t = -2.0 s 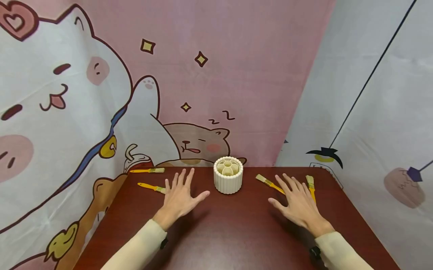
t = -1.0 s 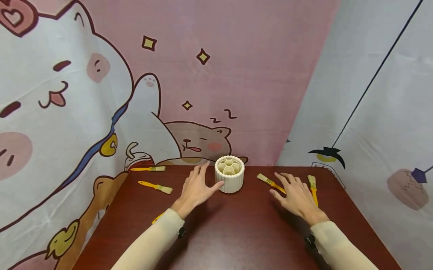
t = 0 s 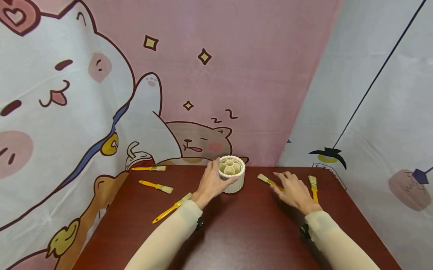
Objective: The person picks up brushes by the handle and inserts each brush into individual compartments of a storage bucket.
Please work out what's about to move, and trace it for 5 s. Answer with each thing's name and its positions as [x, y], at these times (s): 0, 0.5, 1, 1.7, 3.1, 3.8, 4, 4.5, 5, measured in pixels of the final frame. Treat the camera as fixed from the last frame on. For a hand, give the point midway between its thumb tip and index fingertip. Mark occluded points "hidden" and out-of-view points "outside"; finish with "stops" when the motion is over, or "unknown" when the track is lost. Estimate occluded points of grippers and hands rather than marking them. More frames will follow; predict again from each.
cream ribbed storage bucket: [231, 175] [231, 175] [232, 176] [231, 181] [230, 199] stops
left hand: [233, 167] [233, 168] [233, 169] [232, 175] [230, 194] stops

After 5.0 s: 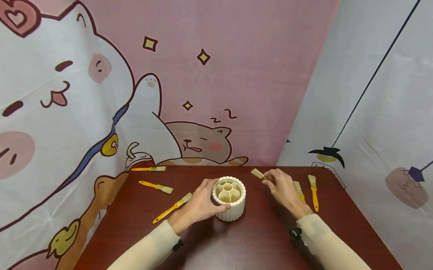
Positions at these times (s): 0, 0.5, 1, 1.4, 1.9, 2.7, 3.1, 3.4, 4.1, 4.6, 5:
yellow-handled paintbrush: [265, 180] [260, 180] [250, 180] [243, 182] [236, 186] [234, 194] [234, 197] stops
right hand: [269, 180] [263, 181] [253, 182] [246, 183] [240, 186] [237, 196] [237, 200] stops

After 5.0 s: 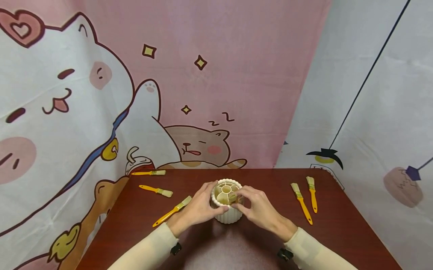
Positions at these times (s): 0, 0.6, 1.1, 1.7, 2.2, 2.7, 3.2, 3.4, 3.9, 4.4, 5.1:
yellow-handled paintbrush: [233, 200] [232, 199] [230, 198] [221, 199] stops
right hand: [237, 203] [238, 201] [241, 199] [245, 197] [250, 195] [255, 195] [262, 195] [264, 194] [270, 191] [280, 189] [295, 189]

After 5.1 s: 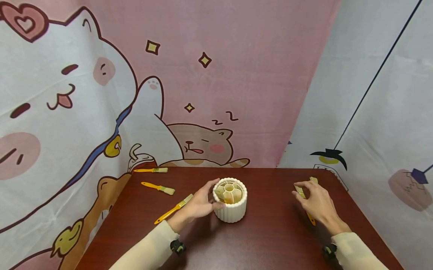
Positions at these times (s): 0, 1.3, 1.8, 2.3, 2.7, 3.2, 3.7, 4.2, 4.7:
yellow-handled paintbrush: [304, 201] [303, 203] [303, 204] [305, 205] [304, 204] [304, 205] [306, 203] [304, 200] [293, 199]
right hand: [299, 189] [309, 195] [309, 196] [308, 196] [309, 196] [307, 197] [306, 196] [302, 194] [294, 195]

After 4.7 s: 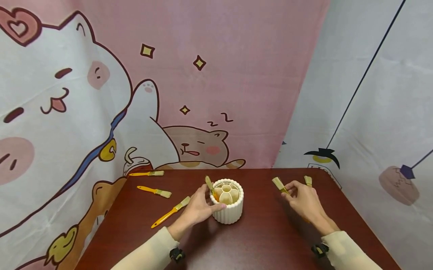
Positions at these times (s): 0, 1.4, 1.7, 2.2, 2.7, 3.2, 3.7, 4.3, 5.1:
yellow-handled paintbrush: [288, 195] [267, 191] [262, 189] [252, 188] [243, 186] [233, 185] [227, 186] [225, 191] [221, 196]
right hand: [289, 194] [270, 190] [266, 190] [256, 188] [247, 186] [237, 184] [231, 185] [229, 188] [228, 199]

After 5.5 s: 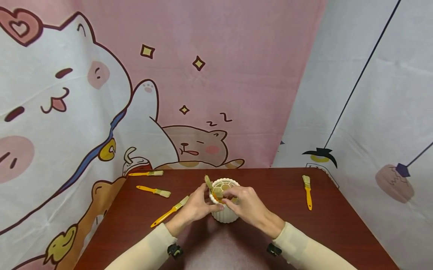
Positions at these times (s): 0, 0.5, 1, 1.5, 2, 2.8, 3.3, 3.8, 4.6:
right hand: [226, 200] [227, 200] [237, 195] [255, 189] [271, 185] [289, 181] [296, 182] [305, 185] [318, 186]

